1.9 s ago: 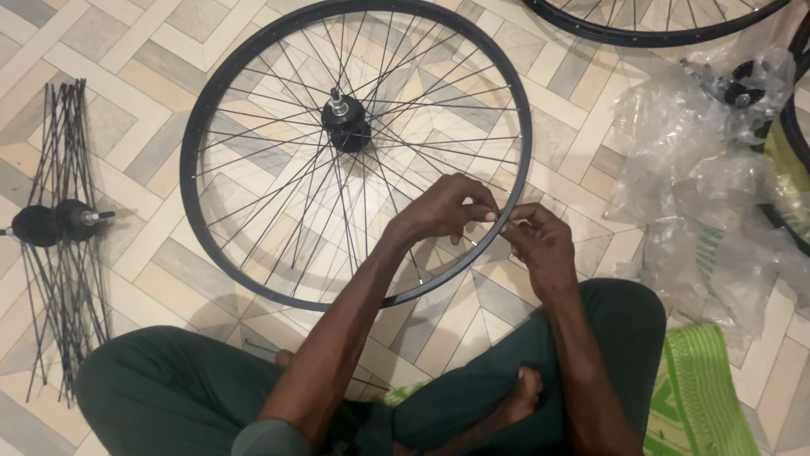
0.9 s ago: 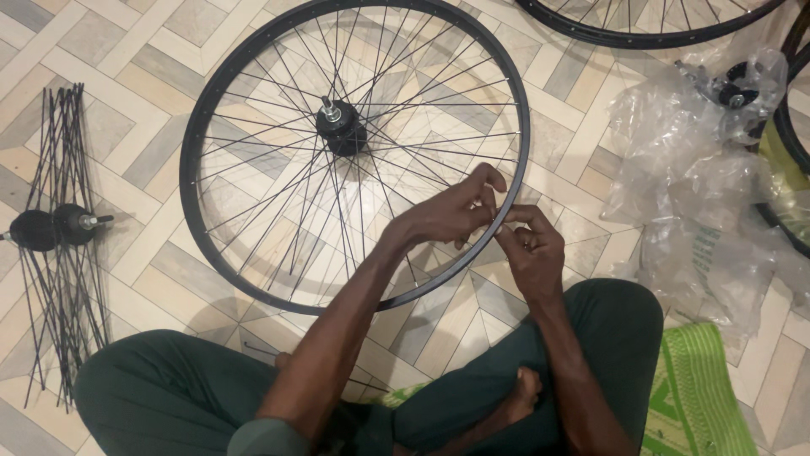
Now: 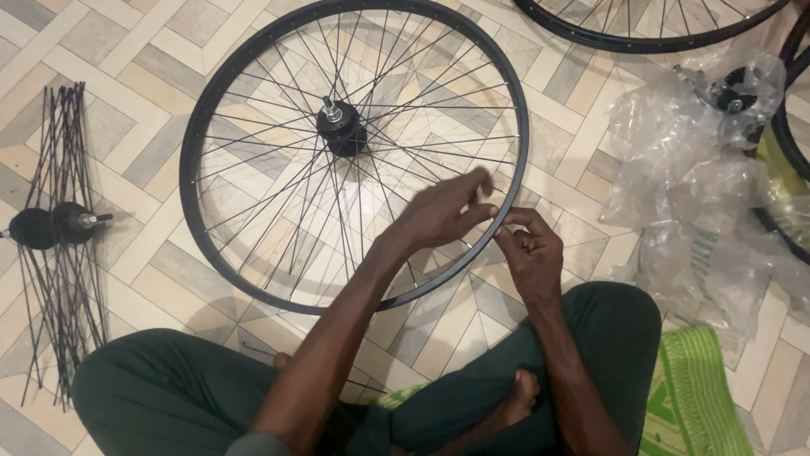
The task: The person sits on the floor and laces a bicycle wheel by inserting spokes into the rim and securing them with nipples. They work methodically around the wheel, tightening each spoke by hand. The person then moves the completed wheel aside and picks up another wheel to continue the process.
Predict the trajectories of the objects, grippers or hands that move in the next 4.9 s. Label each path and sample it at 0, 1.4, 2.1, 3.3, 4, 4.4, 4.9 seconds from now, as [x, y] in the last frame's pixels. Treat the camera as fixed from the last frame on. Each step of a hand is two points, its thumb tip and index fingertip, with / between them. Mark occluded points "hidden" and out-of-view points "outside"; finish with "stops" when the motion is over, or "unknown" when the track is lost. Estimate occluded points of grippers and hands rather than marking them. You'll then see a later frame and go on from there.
left hand: [494, 211]/[484, 195] [475, 187]/[464, 167] [374, 162]/[361, 146] [479, 225]/[481, 224] [484, 219]/[480, 221] [485, 222]/[483, 223] [480, 227]/[480, 227]
right hand: [498, 230]/[499, 222] [503, 227]/[503, 219] [495, 221]/[501, 218] [524, 226]/[518, 216] [511, 233]/[509, 220] [492, 239]/[497, 235] [492, 238]/[501, 231]

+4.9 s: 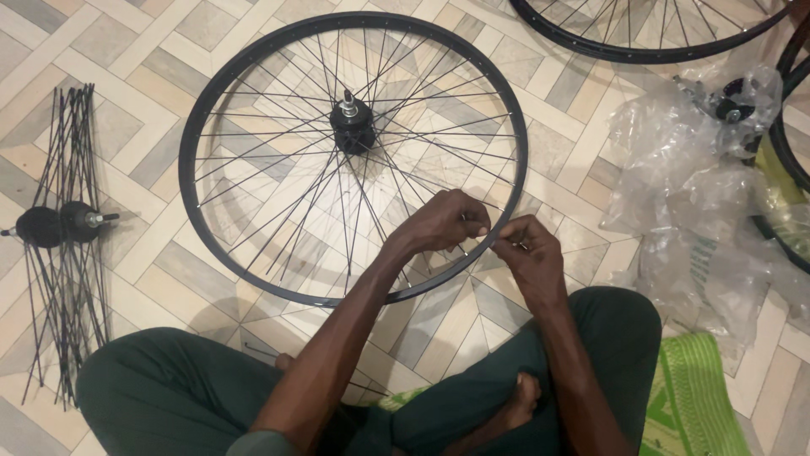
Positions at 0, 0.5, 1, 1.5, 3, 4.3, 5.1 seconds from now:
left hand: [482, 232]/[482, 231] [488, 219]/[487, 208] [481, 201]/[486, 187] [477, 208]/[482, 188] [489, 226]/[462, 225] [482, 217]/[482, 214] [487, 216]/[483, 215]
right hand: [494, 242]/[503, 235] [496, 233]/[500, 223] [487, 223]/[490, 214] [484, 224]/[486, 216] [511, 221]/[508, 213] [497, 223]/[503, 219] [492, 230]/[502, 224]

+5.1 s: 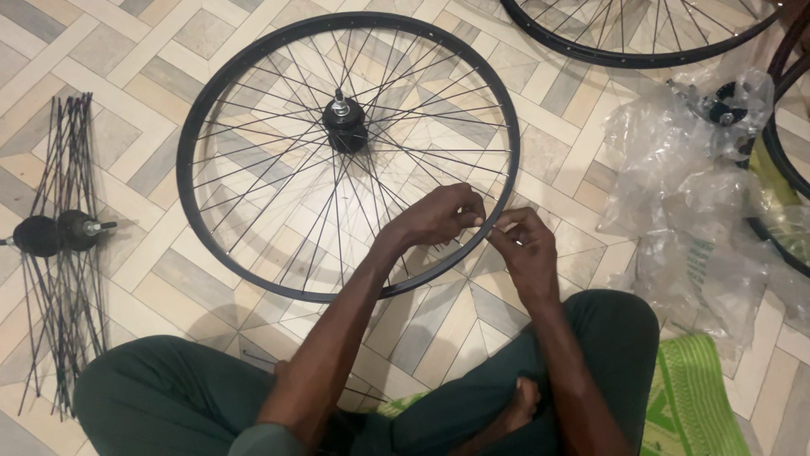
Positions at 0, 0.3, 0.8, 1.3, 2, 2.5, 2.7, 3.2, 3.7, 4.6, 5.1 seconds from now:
left hand: [484, 220]/[480, 219] [482, 217]/[477, 220] [480, 217]/[489, 194] [482, 221]/[493, 188] [481, 224]/[492, 185] [478, 230]/[493, 187] [472, 228]/[489, 188] [374, 193]/[350, 152] [399, 194]/[394, 170] [467, 245]/[463, 246] [480, 232]/[479, 231]
right hand: [489, 234]/[499, 228] [487, 231]/[492, 224] [482, 237]/[489, 229] [483, 240]/[487, 234] [482, 241]/[488, 235] [501, 243]/[492, 233] [499, 240]/[492, 236] [514, 223]/[507, 226] [519, 239]/[515, 228] [521, 221]/[521, 213] [501, 239]/[504, 233]

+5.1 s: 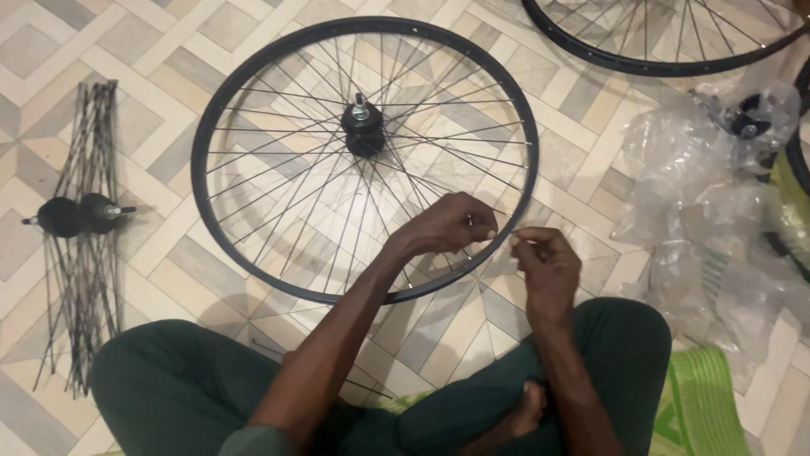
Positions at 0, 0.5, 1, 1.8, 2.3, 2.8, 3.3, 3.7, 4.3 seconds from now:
left hand: [493, 233]/[493, 233] [489, 236]/[487, 237] [484, 241]/[484, 241] [492, 234]/[495, 214] [490, 228]/[494, 214] [489, 234]/[500, 216] [488, 238]/[496, 214] [494, 222]/[501, 204] [487, 213]/[478, 205]
right hand: [514, 242]/[517, 235] [495, 254]/[502, 251] [496, 252]/[505, 244] [494, 251]/[501, 241] [494, 250]/[501, 240] [495, 252]/[504, 241] [494, 251]/[504, 242] [521, 238]/[519, 233] [523, 238]/[522, 231]

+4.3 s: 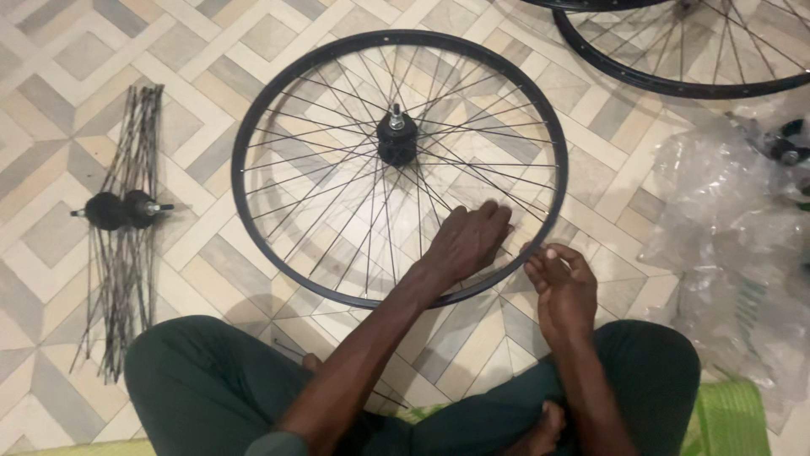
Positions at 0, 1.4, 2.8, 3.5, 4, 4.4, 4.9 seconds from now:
left hand: [512, 228]/[504, 219] [528, 245]/[523, 243] [527, 246]/[520, 248] [527, 238]/[541, 222] [531, 232]/[544, 216] [529, 233]/[538, 216] [532, 233]/[541, 209]
right hand: [547, 254]/[547, 247] [535, 258]/[545, 252] [533, 259]/[537, 250] [716, 389]/[724, 386] unknown

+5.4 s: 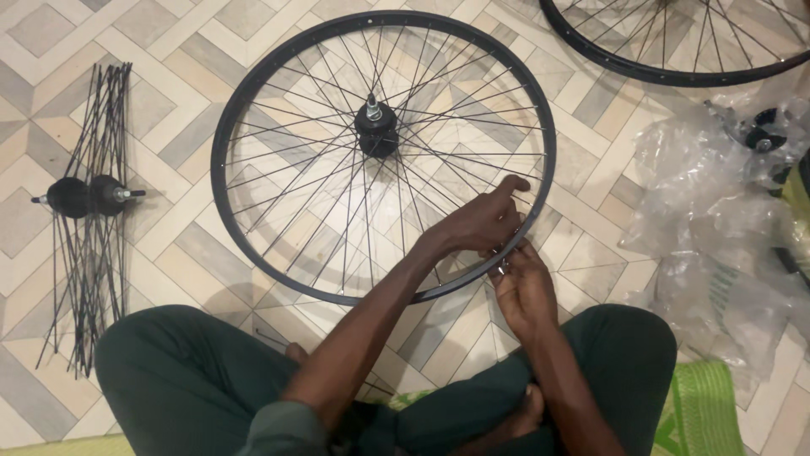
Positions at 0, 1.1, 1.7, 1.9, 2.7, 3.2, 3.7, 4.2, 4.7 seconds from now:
left hand: [516, 217]/[527, 185] [402, 161]/[396, 150] [439, 197]/[434, 175] [412, 203]/[409, 167] [507, 227]/[506, 227] [504, 230]/[500, 233] [504, 234]/[497, 238] [499, 236]/[497, 237] [495, 243]/[495, 245]
right hand: [508, 253]/[503, 237] [519, 247]/[516, 245] [530, 226]/[527, 223] [535, 217]/[535, 215] [511, 248]/[517, 244] [503, 255]/[510, 252] [513, 247]/[519, 240] [509, 253]/[513, 249] [503, 255]/[512, 250]

